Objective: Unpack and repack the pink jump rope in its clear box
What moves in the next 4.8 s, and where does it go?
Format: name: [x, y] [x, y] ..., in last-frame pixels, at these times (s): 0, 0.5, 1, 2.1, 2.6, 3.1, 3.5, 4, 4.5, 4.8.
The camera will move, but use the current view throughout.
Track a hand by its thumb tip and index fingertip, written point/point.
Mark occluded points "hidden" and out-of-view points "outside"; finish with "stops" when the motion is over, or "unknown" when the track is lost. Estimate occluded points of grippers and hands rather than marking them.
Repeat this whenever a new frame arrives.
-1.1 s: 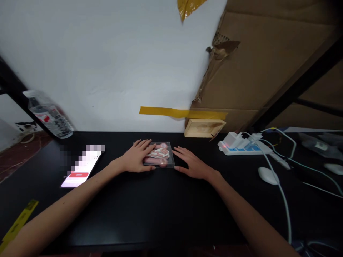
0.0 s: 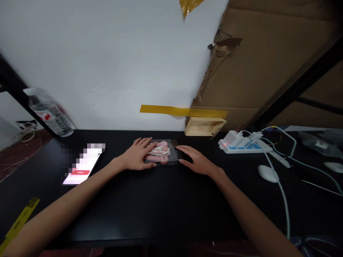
clear plastic box: [158, 153] [160, 156] [160, 157] [158, 153] [158, 153] [154, 143] [154, 136] [163, 135] stops
pink and white jump rope: [156, 153] [161, 157] [161, 157] [169, 153] [170, 154] [182, 147] [191, 151] [172, 158] [166, 157] [166, 158]
left hand: [155, 166]/[158, 144] [159, 171]/[162, 147] [158, 171]/[162, 148] [153, 167]/[157, 144] [154, 166]/[160, 147] [148, 152]/[148, 138] [141, 141]/[142, 139] [148, 147]/[153, 143] [158, 166]/[161, 147] [156, 167]/[162, 150]
right hand: [180, 160]/[175, 147] [174, 160]/[170, 155] [174, 157]/[170, 155] [180, 164]/[175, 147] [175, 163]/[172, 150] [185, 154]/[182, 141] [195, 159]/[192, 147] [178, 168]/[172, 152] [176, 173]/[174, 144] [173, 174]/[173, 144]

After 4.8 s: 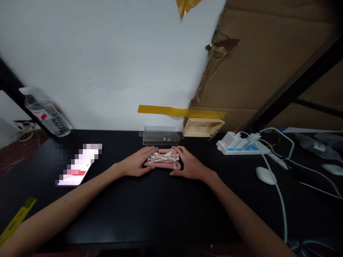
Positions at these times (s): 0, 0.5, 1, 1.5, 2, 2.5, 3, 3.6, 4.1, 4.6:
pink and white jump rope: [163, 158] [163, 159] [164, 158] [166, 156] [162, 151] [158, 156] [157, 158] [159, 157] [160, 157] [161, 159]
left hand: [153, 168]/[159, 150] [156, 168]/[159, 149] [159, 168]/[160, 152] [161, 166]/[162, 149] [167, 161]/[171, 157] [161, 157]/[169, 163] [161, 155]/[170, 161] [164, 163]/[170, 162] [162, 161]/[176, 164] [161, 160]/[177, 162]
right hand: [170, 175]/[171, 145] [170, 175]/[171, 144] [171, 168]/[170, 147] [172, 164]/[171, 145] [181, 125]/[159, 132] [165, 130]/[151, 132] [155, 140]/[150, 150] [165, 133]/[148, 139] [168, 128]/[150, 136] [167, 129]/[148, 137]

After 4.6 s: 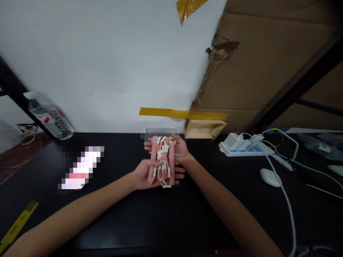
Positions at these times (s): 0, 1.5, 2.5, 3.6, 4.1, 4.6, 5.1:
pink and white jump rope: [163, 161] [163, 162] [163, 162] [161, 162] [154, 144] [165, 160] [166, 164]
left hand: [164, 163]/[179, 164] [164, 164]/[179, 168] [164, 163]/[179, 170] [163, 161]/[176, 167] [158, 154]/[158, 151] [168, 172]/[164, 153] [163, 170]/[164, 155]
right hand: [169, 131]/[151, 139] [168, 130]/[149, 138] [167, 130]/[148, 140] [168, 130]/[149, 136] [183, 128]/[174, 127] [174, 164]/[170, 147] [170, 176]/[170, 152]

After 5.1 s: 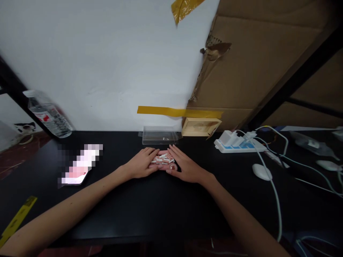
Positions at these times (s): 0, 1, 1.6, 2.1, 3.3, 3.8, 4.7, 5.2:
clear plastic box: [160, 136] [160, 136] [160, 136] [160, 136] [160, 136] [160, 136] [156, 142] [149, 144]
pink and white jump rope: [162, 161] [163, 159] [163, 159] [163, 159] [162, 160] [165, 160] [182, 158] [182, 157]
left hand: [160, 166]/[161, 152] [160, 164]/[159, 151] [157, 163]/[157, 149] [159, 165]/[157, 149] [159, 170]/[157, 150] [160, 168]/[159, 152] [146, 142]/[145, 134] [143, 141]/[140, 142]
right hand: [167, 171]/[166, 149] [166, 169]/[164, 149] [168, 164]/[169, 145] [167, 167]/[166, 147] [168, 168]/[167, 148] [168, 172]/[166, 150] [186, 171]/[183, 146] [184, 169]/[180, 149]

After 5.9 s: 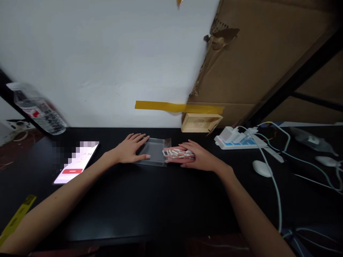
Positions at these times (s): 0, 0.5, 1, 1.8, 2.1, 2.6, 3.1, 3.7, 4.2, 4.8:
pink and white jump rope: [179, 155] [178, 151] [174, 152] [169, 154] [166, 153] [160, 152] [158, 154] [155, 156] [154, 154] [150, 150]
left hand: [149, 157]/[150, 137] [151, 165]/[153, 139] [154, 162]/[151, 137] [155, 162]/[154, 139] [155, 162]/[153, 140] [155, 162]/[154, 140] [156, 164]/[155, 141] [158, 166]/[158, 143] [158, 165]/[157, 142] [154, 159]/[153, 138]
right hand: [183, 166]/[178, 146] [180, 161]/[178, 144] [178, 153]/[175, 144] [185, 166]/[180, 141] [182, 164]/[177, 142] [175, 162]/[174, 142] [172, 163]/[170, 145] [171, 162]/[170, 148] [174, 155]/[171, 147] [175, 161]/[172, 148]

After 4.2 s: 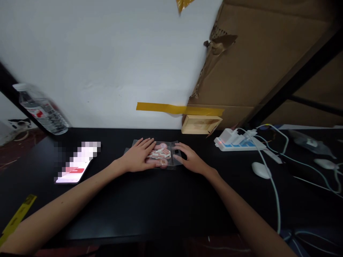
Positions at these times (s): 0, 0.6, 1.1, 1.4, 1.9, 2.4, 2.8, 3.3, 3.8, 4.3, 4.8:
clear plastic box: [154, 154] [151, 150] [151, 150] [150, 151] [150, 151] [149, 149] [150, 151] [150, 151] [150, 150] [154, 158] [161, 154]
pink and white jump rope: [154, 155] [151, 151] [151, 151] [151, 151] [151, 152] [150, 149] [151, 152] [151, 152] [151, 151] [155, 158] [160, 155]
left hand: [159, 165]/[158, 143] [155, 159]/[154, 139] [156, 160]/[153, 140] [155, 163]/[152, 140] [155, 163]/[153, 141] [155, 161]/[154, 141] [154, 164]/[155, 143] [156, 164]/[159, 143] [156, 163]/[159, 143] [153, 153]/[153, 144] [146, 149]/[153, 139]
right hand: [174, 156]/[171, 148] [175, 162]/[172, 149] [176, 151]/[174, 143] [177, 152]/[173, 143] [170, 161]/[167, 149] [173, 155]/[169, 150] [170, 162]/[166, 148] [164, 165]/[165, 146] [166, 163]/[166, 146] [172, 156]/[173, 147] [174, 158]/[170, 146]

